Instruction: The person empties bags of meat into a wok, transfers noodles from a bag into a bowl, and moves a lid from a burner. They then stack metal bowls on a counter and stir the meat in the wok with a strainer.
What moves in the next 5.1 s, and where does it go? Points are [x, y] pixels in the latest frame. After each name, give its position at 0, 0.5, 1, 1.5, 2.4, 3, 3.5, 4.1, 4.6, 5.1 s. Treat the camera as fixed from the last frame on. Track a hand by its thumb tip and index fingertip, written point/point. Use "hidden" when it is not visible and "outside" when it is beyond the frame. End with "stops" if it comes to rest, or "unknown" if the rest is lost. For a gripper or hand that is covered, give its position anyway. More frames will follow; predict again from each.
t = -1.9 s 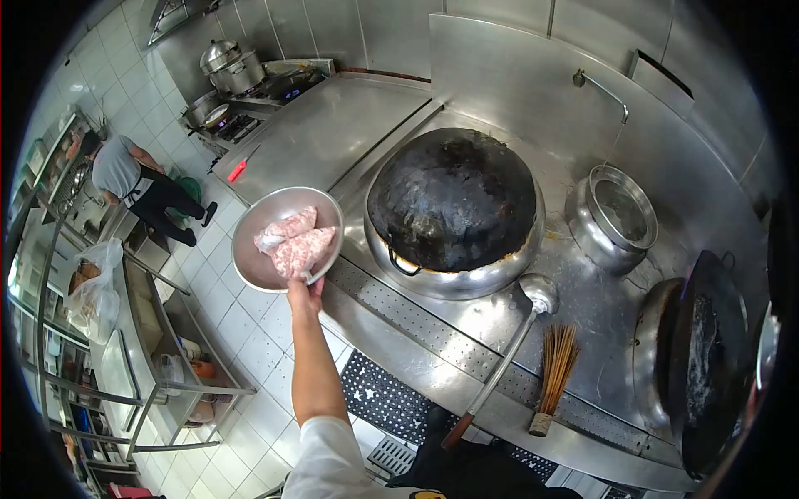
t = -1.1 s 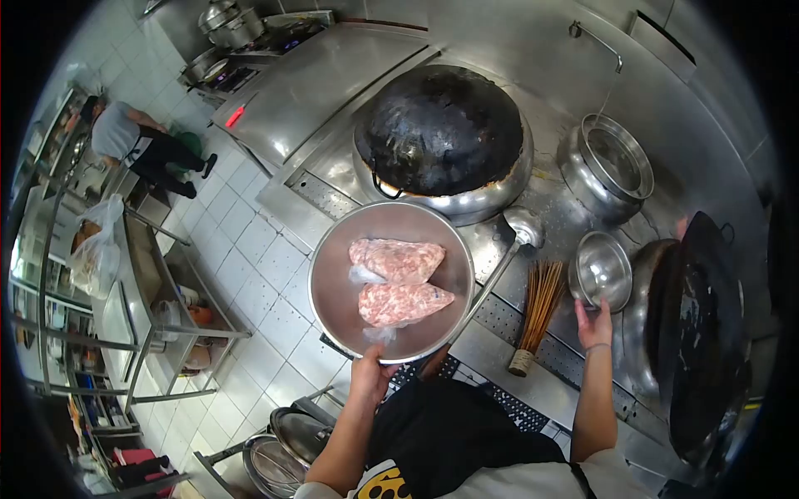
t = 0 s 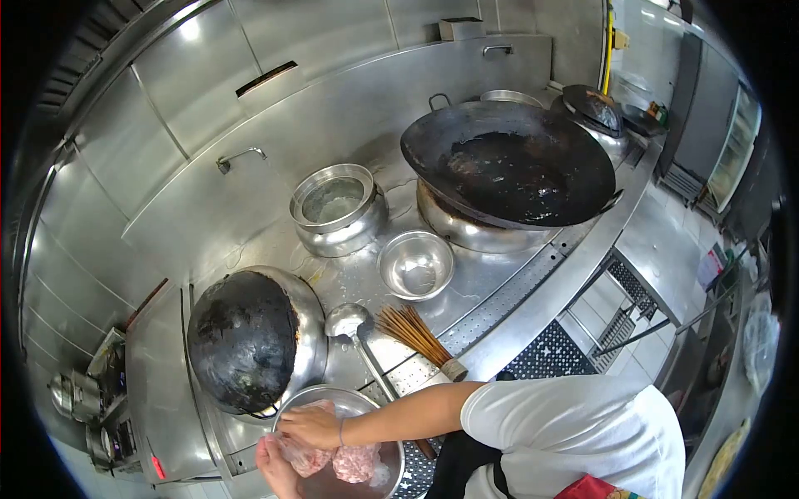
plastic bag of minced meat: [306, 443] [310, 453] [320, 464] [316, 464] [338, 456] [306, 415] [514, 143] [525, 166] [499, 177] [505, 159]
left hand: [267, 438]/[279, 439] [325, 452]/[313, 449] [306, 482]/[298, 475] [302, 473]/[305, 475] [307, 476]/[311, 466] [233, 411]/[248, 387] [507, 134]/[514, 146] [499, 160]/[505, 161] [514, 180]/[502, 178] [509, 174]/[496, 169]
right hand: [293, 439]/[290, 430] [321, 447]/[328, 445] [332, 455]/[339, 446] [319, 455]/[309, 443] [348, 429]/[335, 427] [312, 368]/[291, 368] [521, 128]/[503, 128] [529, 155]/[521, 156] [503, 150]/[503, 149] [495, 134]/[496, 136]

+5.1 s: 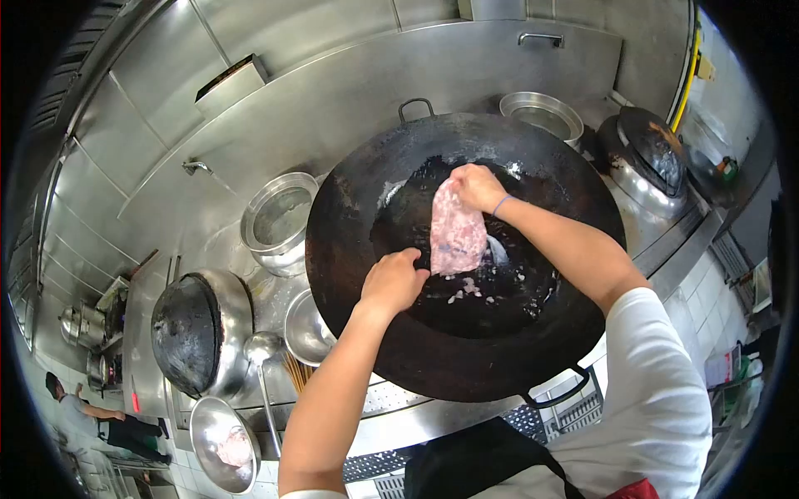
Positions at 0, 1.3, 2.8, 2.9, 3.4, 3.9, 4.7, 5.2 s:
plastic bag of minced meat: [457, 228] [466, 191] hidden hidden hidden hidden hidden hidden
plastic bag of minced meat: [233, 448] [233, 448] hidden [262, 434] [256, 428] [236, 428] [262, 440] [257, 439]
left hand: [425, 273]/[415, 257] [446, 176]/[440, 179] unknown
right hand: [452, 187]/[455, 189] [470, 180]/[476, 176] unknown

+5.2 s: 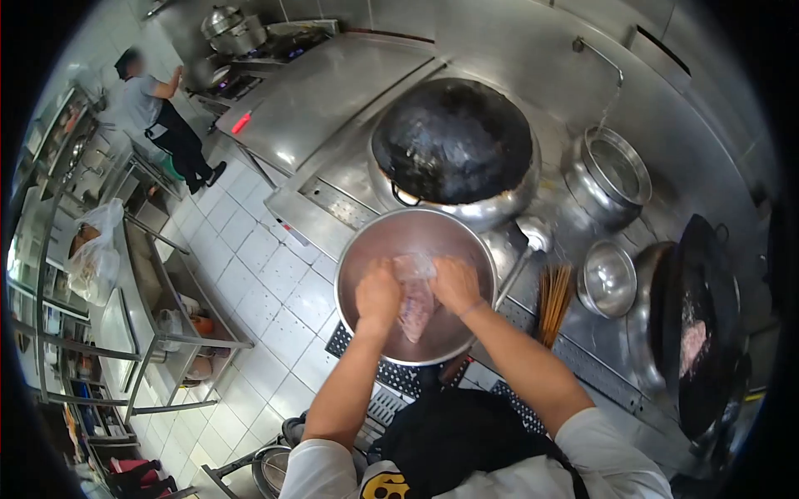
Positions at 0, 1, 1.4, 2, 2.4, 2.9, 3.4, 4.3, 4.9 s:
plastic bag of minced meat: [415, 297] [413, 288] [422, 278] [696, 258] [735, 326] [724, 337] [711, 325] [702, 320] [694, 309]
left hand: [394, 274]/[392, 266] [391, 276]/[390, 272] [396, 243]/[421, 249] [693, 191]/[703, 211] [750, 301]/[750, 307] [736, 332]/[729, 350] [720, 316]/[707, 333] [729, 328]/[729, 319] [601, 376]/[597, 361]
right hand: [430, 281]/[431, 272] [449, 271]/[443, 272] [454, 252]/[450, 247] [728, 235]/[728, 230] [761, 320]/[759, 312] [739, 323]/[739, 318] [711, 325]/[705, 322] [718, 321]/[718, 318] [718, 314]/[716, 317]

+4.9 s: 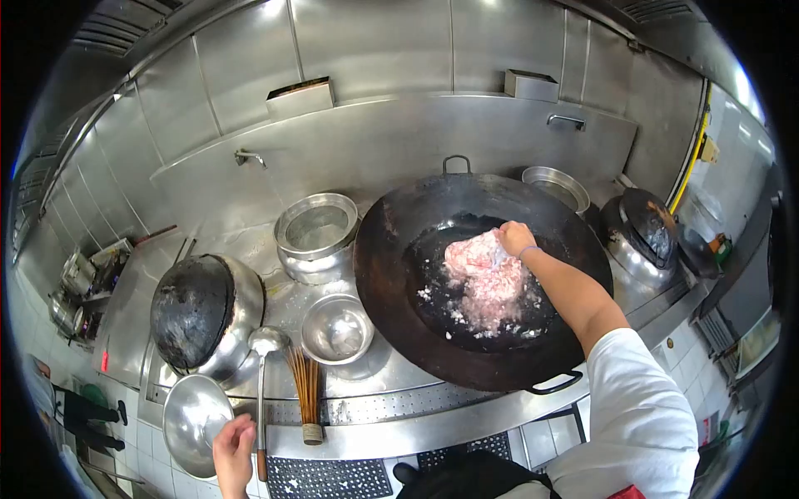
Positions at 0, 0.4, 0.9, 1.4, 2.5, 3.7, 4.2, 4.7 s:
plastic bag of minced meat: [476, 256] [470, 259] [504, 225] [571, 232] [497, 220] [600, 188] hidden hidden
left hand: [252, 430]/[250, 420] [241, 479]/[239, 474] [243, 473]/[242, 466] [278, 472]/[274, 464] [497, 237]/[490, 224] [339, 383]/[328, 360] [253, 482]/[235, 466] [203, 469]/[186, 469]
right hand: [497, 233]/[502, 235] [498, 221]/[500, 223] [537, 179]/[537, 185] [586, 184]/[583, 185] [500, 239]/[502, 225] [601, 200]/[599, 192] [614, 272]/[613, 275] [597, 171]/[611, 179]

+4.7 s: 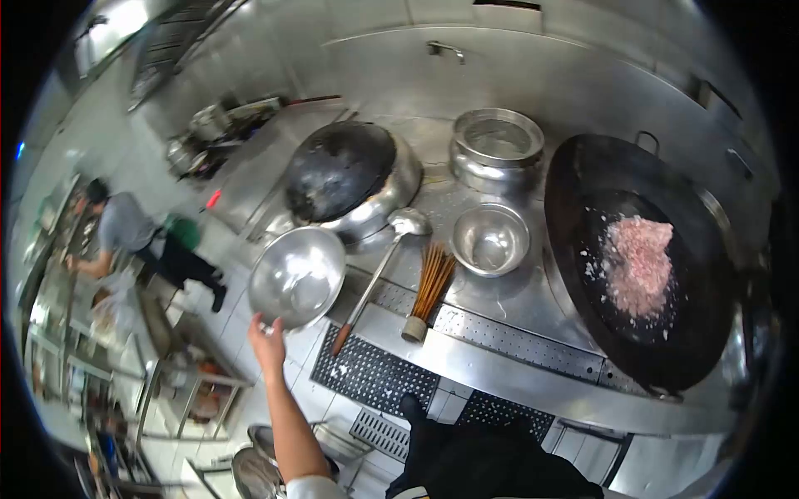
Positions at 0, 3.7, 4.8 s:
large steel mixing bowl: [297, 278] [281, 353] outside
small steel bowl: [489, 240] hidden [436, 209]
left hand: [277, 321]/[258, 315] [297, 414]/[305, 406] outside

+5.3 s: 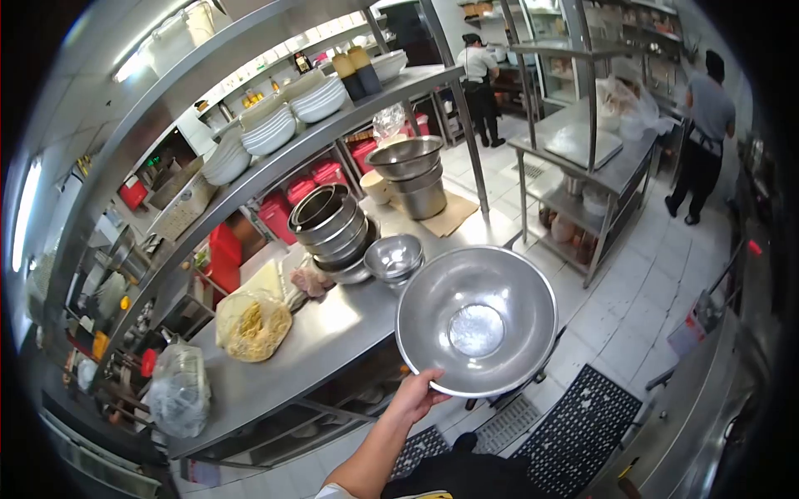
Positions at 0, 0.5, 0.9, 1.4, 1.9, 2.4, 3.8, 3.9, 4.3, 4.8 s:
large steel mixing bowl: [476, 321] [391, 356] [291, 382] [239, 286] [279, 319] [314, 330] [314, 330] [314, 330] [314, 330] [307, 337]
plastic bag of yellow noodles: [253, 324] [253, 324] [253, 324] [253, 324] [253, 324] [255, 328] [291, 328] [303, 324] [296, 313] [313, 345]
left hand: [440, 370]/[445, 367] [361, 413]/[368, 409] [281, 435]/[291, 435] [235, 319]/[242, 316] [266, 350]/[274, 349] [231, 329]/[237, 329] [256, 296]/[269, 298] [268, 291]/[278, 291] [272, 333]/[260, 316] [278, 348]/[277, 339]

